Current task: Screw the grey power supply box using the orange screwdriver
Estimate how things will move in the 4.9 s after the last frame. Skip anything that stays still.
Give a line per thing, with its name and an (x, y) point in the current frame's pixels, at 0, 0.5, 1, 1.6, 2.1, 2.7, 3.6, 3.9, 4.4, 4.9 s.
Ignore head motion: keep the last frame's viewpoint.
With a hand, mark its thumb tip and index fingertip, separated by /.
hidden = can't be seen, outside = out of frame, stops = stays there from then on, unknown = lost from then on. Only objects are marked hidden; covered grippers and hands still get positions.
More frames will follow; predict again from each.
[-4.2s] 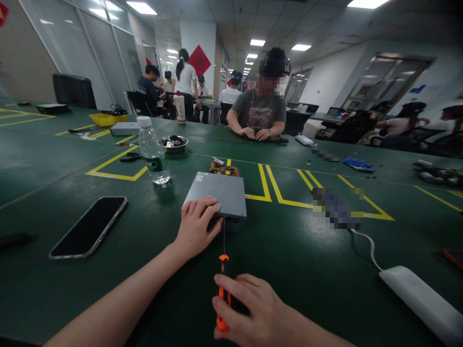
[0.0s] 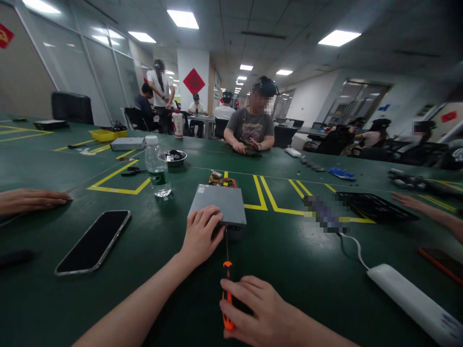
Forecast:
orange and black screwdriver: (227, 281) (234, 281) (225, 283) (230, 279) (230, 281) (230, 281) (230, 279) (228, 281) (233, 281) (239, 267)
right hand: (229, 334)/(223, 306) (231, 305)/(238, 280) (224, 276)/(225, 280) (230, 269)/(221, 278) (230, 270)/(221, 278) (231, 267)/(223, 279) (228, 266)/(221, 276) (230, 268)/(220, 275) (234, 276)/(229, 271) (231, 302)/(228, 293)

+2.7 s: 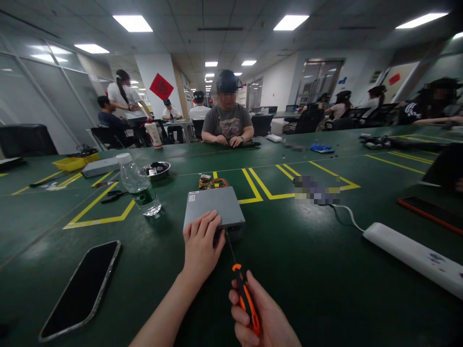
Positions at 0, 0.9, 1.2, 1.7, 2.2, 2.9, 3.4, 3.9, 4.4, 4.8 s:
orange and black screwdriver: (241, 285) (240, 284) (239, 286) (244, 284) (247, 270) stops
left hand: (220, 231)/(222, 219) (220, 231)/(222, 219) (220, 231)/(222, 220) (221, 230)/(222, 219) (223, 228)/(225, 217) (228, 222)/(231, 212) stops
right hand: (239, 271)/(233, 286) (236, 270)/(231, 283) (238, 272)/(229, 282) (243, 280)/(238, 275) (246, 309)/(241, 301) (249, 318)/(236, 295) (251, 323)/(240, 295) (252, 322)/(240, 293) (251, 324)/(238, 291) (253, 323)/(244, 290)

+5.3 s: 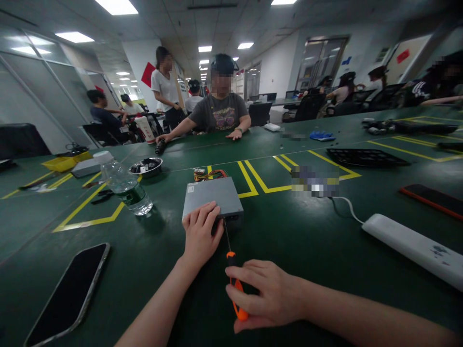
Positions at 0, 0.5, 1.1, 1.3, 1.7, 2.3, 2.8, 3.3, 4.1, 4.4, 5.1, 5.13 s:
orange and black screwdriver: (235, 273) (238, 271) (239, 273) (239, 272) (235, 272) (256, 271) (259, 267) (260, 266) (252, 269) (254, 268) (248, 269) (248, 269)
right hand: (238, 330)/(231, 294) (245, 327)/(233, 289) (244, 328)/(242, 294) (244, 327)/(233, 292) (242, 331)/(236, 291) (264, 325)/(253, 286) (266, 314)/(257, 281) (264, 307)/(262, 287) (260, 324)/(249, 289) (257, 321)/(257, 291) (256, 325)/(245, 293) (256, 324)/(243, 293)

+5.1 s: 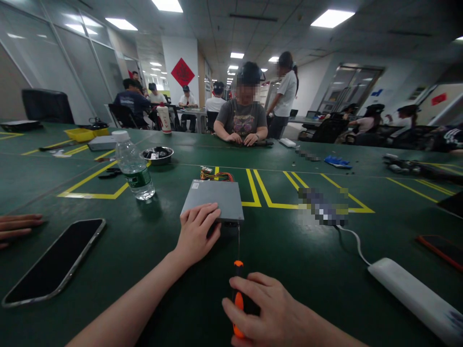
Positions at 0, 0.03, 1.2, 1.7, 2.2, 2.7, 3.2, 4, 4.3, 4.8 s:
orange and black screwdriver: (239, 282) (239, 282) (240, 283) (238, 283) (242, 283) (230, 284) (225, 283) (230, 283) (224, 283) (226, 283)
right hand: (236, 346)/(230, 307) (236, 345)/(228, 307) (235, 344)/(234, 309) (234, 343)/(235, 310) (238, 345)/(235, 309) (231, 344)/(226, 307) (219, 344)/(214, 306) outside/(221, 303) outside/(218, 308) (221, 346)/(222, 311)

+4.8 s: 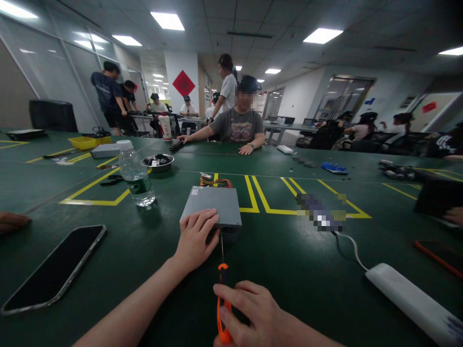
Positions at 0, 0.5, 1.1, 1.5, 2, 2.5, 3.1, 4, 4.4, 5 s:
orange and black screwdriver: (223, 287) (220, 286) (219, 285) (219, 286) (217, 286) (219, 286) (227, 284) (231, 285) (250, 287) (249, 284)
right hand: outside/(219, 316) (228, 316)/(217, 317) (221, 333)/(210, 314) (221, 336)/(213, 313) (218, 328)/(207, 315) (220, 329)/(211, 314) (223, 334)/(224, 313) (233, 314)/(223, 310) (253, 311)/(247, 314) (249, 315)/(242, 303)

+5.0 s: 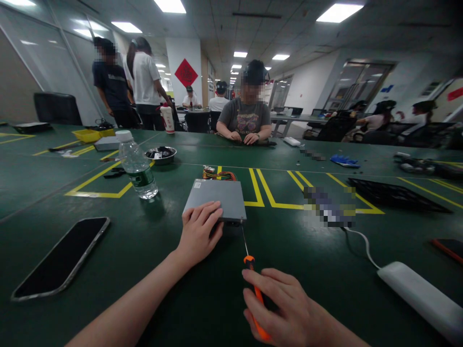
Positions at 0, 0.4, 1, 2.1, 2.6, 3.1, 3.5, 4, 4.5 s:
orange and black screwdriver: (254, 280) (246, 282) (257, 281) (247, 283) (245, 284) (246, 283) (245, 283) stops
right hand: (254, 313)/(247, 300) (244, 328)/(241, 293) (256, 308)/(250, 282) (245, 327)/(239, 300) (244, 327)/(237, 307) (249, 331)/(240, 306) (249, 328)/(239, 306) (246, 327)/(237, 303) (244, 327)/(234, 300)

